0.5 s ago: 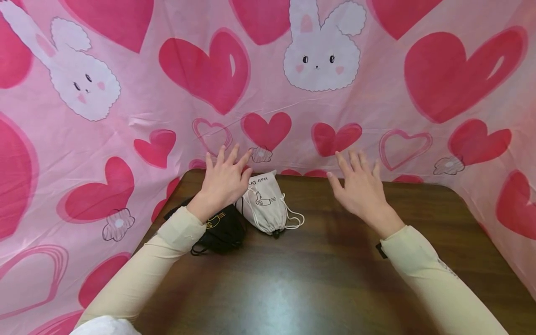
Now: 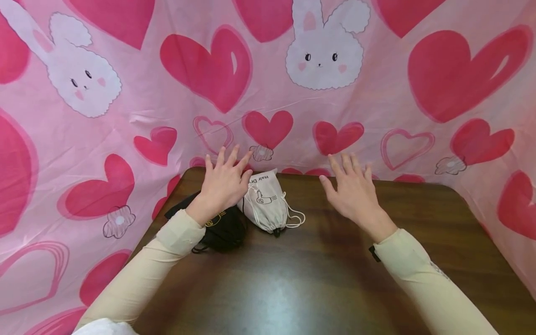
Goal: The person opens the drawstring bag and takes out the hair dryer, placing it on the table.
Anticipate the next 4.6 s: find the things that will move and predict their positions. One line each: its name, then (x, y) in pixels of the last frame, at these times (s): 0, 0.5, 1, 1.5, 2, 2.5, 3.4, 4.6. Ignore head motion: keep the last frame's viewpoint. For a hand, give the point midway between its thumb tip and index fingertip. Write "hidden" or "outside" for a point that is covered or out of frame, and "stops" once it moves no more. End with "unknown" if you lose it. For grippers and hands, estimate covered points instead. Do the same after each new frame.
left hand: (251, 163) (253, 166) (254, 169) (250, 171) (246, 174) (246, 182) (250, 209) (259, 229)

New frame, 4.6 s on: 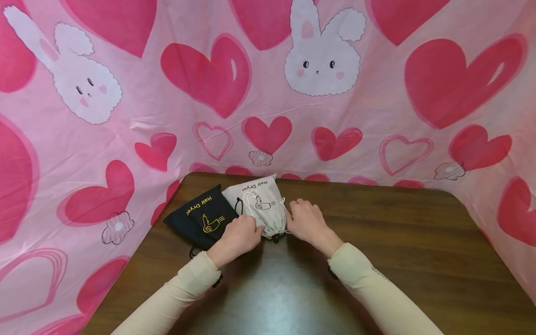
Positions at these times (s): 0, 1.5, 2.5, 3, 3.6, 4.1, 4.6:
white drawstring hair dryer bag: (263, 205) (262, 205) (264, 204) (266, 205) (267, 207) (271, 206) (274, 207)
left hand: (258, 234) (262, 235) (268, 236) (270, 238) (273, 238) (277, 239) (281, 239)
right hand: (290, 215) (290, 227) (294, 228) (296, 231) (298, 232) (301, 233) (305, 234)

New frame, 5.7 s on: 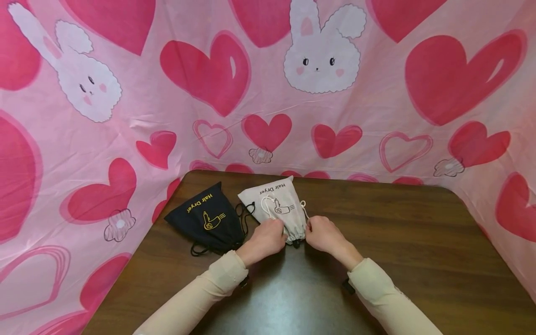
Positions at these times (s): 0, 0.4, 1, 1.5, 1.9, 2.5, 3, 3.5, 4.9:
left hand: (284, 240) (278, 237) (269, 230) (257, 225) (245, 227) (260, 236) (282, 246) (287, 243) (285, 242)

